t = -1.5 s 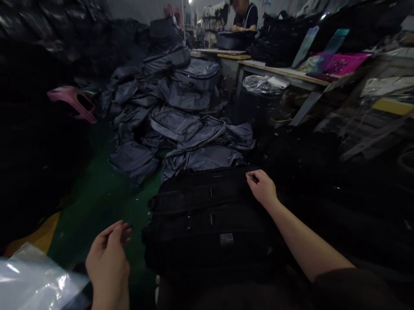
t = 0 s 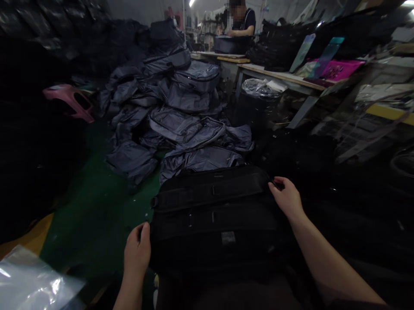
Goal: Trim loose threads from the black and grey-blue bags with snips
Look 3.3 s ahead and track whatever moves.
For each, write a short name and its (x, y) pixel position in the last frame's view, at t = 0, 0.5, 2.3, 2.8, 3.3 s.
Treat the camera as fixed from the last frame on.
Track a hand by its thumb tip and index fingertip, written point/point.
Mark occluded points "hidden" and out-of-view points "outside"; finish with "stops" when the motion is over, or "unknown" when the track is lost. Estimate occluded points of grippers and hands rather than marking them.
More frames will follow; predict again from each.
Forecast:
black backpack: (212, 220) (215, 219) hidden (346, 236) (346, 236)
small thread snips: (278, 185) (281, 198) hidden hidden hidden
right hand: (270, 184)/(274, 179) (274, 195)/(277, 192) unknown

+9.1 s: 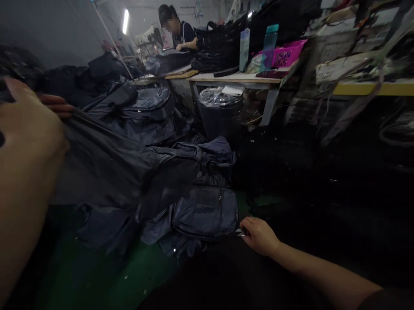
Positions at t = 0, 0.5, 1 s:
small thread snips: (241, 232) (241, 232) (164, 280)
right hand: (246, 233)/(243, 231) (242, 236)/(238, 234) (165, 288)/(156, 270)

